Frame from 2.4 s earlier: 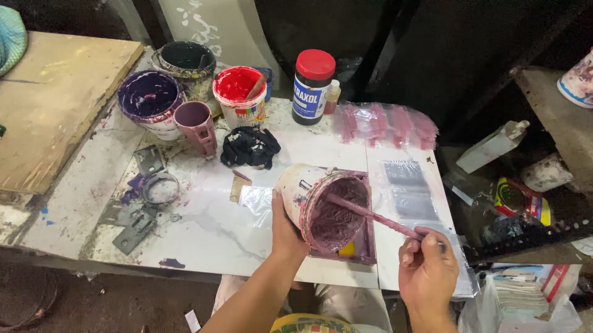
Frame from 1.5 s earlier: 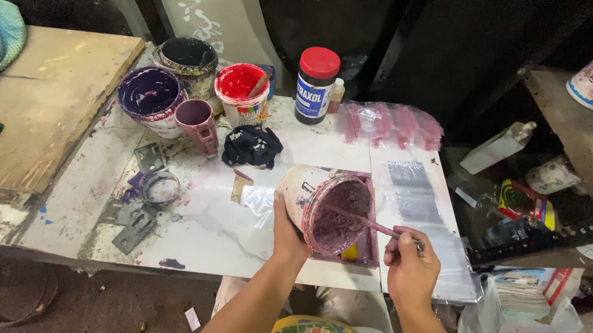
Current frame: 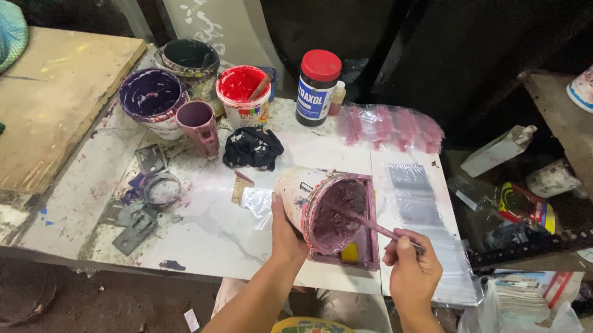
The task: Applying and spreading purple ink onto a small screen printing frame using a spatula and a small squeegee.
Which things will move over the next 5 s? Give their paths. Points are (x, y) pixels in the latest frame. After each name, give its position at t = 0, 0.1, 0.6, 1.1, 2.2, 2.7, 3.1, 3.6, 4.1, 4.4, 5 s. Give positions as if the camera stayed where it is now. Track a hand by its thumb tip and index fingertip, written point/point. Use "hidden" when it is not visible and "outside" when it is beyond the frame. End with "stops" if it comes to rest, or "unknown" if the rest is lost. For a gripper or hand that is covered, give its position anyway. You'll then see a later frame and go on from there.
white tub of mauve ink: (322, 209) (322, 209) (317, 208) (295, 207) (275, 218) stops
long ink-coated spatula: (374, 227) (376, 229) (377, 221) (399, 206) (378, 210) (370, 217) (363, 222) stops
left hand: (274, 193)/(299, 189) (274, 193)/(298, 189) (272, 194)/(296, 190) (250, 198)/(272, 183) (227, 212)/(251, 194) stops
right hand: (404, 239)/(397, 235) (398, 241)/(391, 236) (419, 234)/(409, 231) (442, 224)/(434, 222) (402, 218)/(395, 216) (379, 232)/(376, 223) (370, 236)/(368, 227) stops

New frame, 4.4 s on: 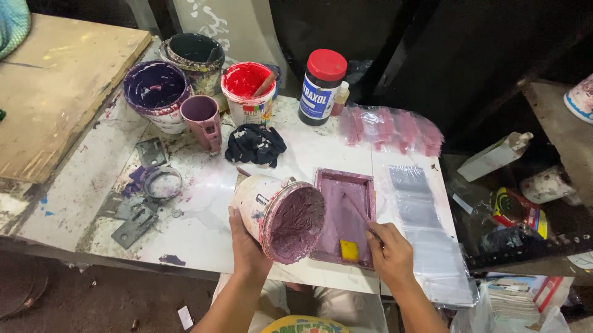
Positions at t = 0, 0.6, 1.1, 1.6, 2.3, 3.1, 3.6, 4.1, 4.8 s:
right hand: (372, 233)/(368, 224) (370, 234)/(368, 224) (369, 233)/(368, 223) (371, 232)/(367, 223) (371, 233)/(370, 224) (370, 239)/(367, 229) (369, 243)/(362, 234) (372, 242)/(366, 233) (369, 238)/(362, 228)

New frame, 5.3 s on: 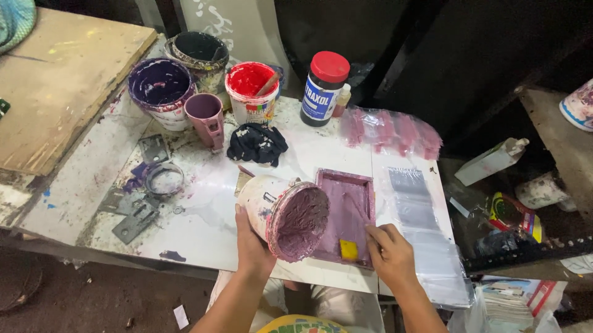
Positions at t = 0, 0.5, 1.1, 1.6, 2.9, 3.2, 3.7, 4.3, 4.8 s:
white tub of mauve ink: (284, 216) (293, 209) (292, 217) (303, 202) (309, 120) stops
long ink-coated spatula: (365, 220) (400, 243) (306, 250) (316, 237) (329, 115) stops
left hand: (239, 205)/(262, 191) (249, 199)/(268, 189) (242, 206)/(276, 191) (258, 183)/(277, 176) (299, 193)/(293, 176) (324, 237)/(318, 210) (332, 245)/(324, 222) (332, 249)/(321, 222) (335, 255)/(323, 223)
right hand: (372, 236)/(366, 228) (434, 274)/(432, 263) (362, 248)/(360, 225) (332, 222)/(316, 196) (351, 197)/(349, 187) (341, 258)/(346, 236) (344, 260)/(345, 249) (349, 240)/(349, 239) (348, 246)/(346, 241)

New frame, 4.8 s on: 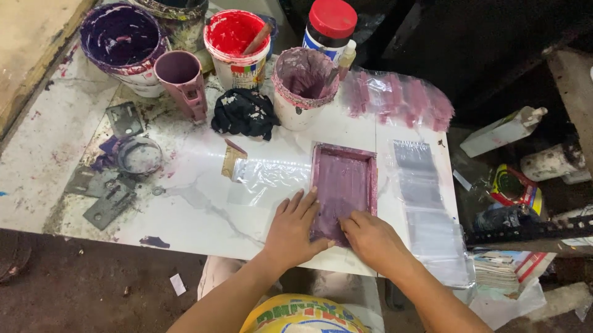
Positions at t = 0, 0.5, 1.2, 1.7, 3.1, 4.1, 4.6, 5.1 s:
small yellow squeegee: (345, 225) (343, 223) (350, 202) (342, 162) (334, 225) (348, 157) (345, 172) (332, 223)
right hand: (347, 230)/(344, 225) (352, 233)/(343, 221) (354, 207)/(355, 205) (349, 161)/(349, 161) (340, 225)/(339, 227) (355, 158)/(353, 157) (347, 176)/(348, 176) (337, 226)/(335, 226)

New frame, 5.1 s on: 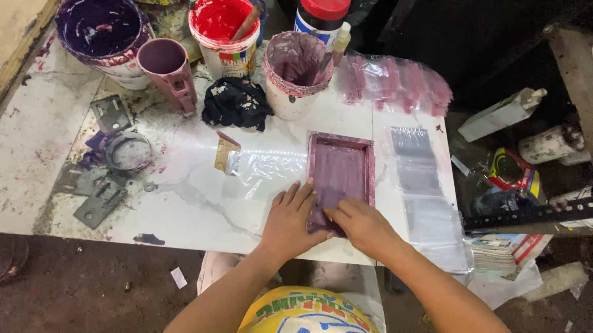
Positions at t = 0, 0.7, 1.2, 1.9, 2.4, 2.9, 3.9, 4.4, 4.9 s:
small yellow squeegee: (329, 215) (342, 148) (335, 205) (342, 209) (342, 152) (340, 221) (348, 210) (342, 171) (344, 182)
right hand: (335, 217)/(332, 217) (344, 151)/(344, 148) (342, 207)/(337, 205) (345, 216)/(343, 213) (346, 154)/(345, 153) (346, 224)/(343, 222) (349, 207)/(347, 208) (348, 176)/(341, 171) (350, 186)/(343, 179)

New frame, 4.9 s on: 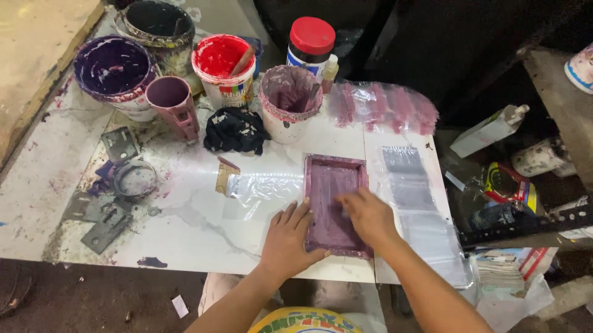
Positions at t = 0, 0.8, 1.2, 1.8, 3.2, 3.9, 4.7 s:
small yellow squeegee: (340, 200) (336, 236) (341, 170) (337, 171) (322, 166) (339, 241) (342, 172)
left hand: (328, 251)/(314, 215) (330, 250)/(313, 215) (330, 251)/(313, 213) (329, 251)/(314, 213) (334, 250)/(313, 201) (330, 251)/(312, 204) (333, 253)/(313, 196)
right hand: (346, 203)/(339, 197) (342, 240)/(336, 233) (348, 170)/(340, 170) (342, 170)/(339, 171) (327, 166)/(323, 169) (347, 242)/(347, 246) (345, 174)/(346, 174)

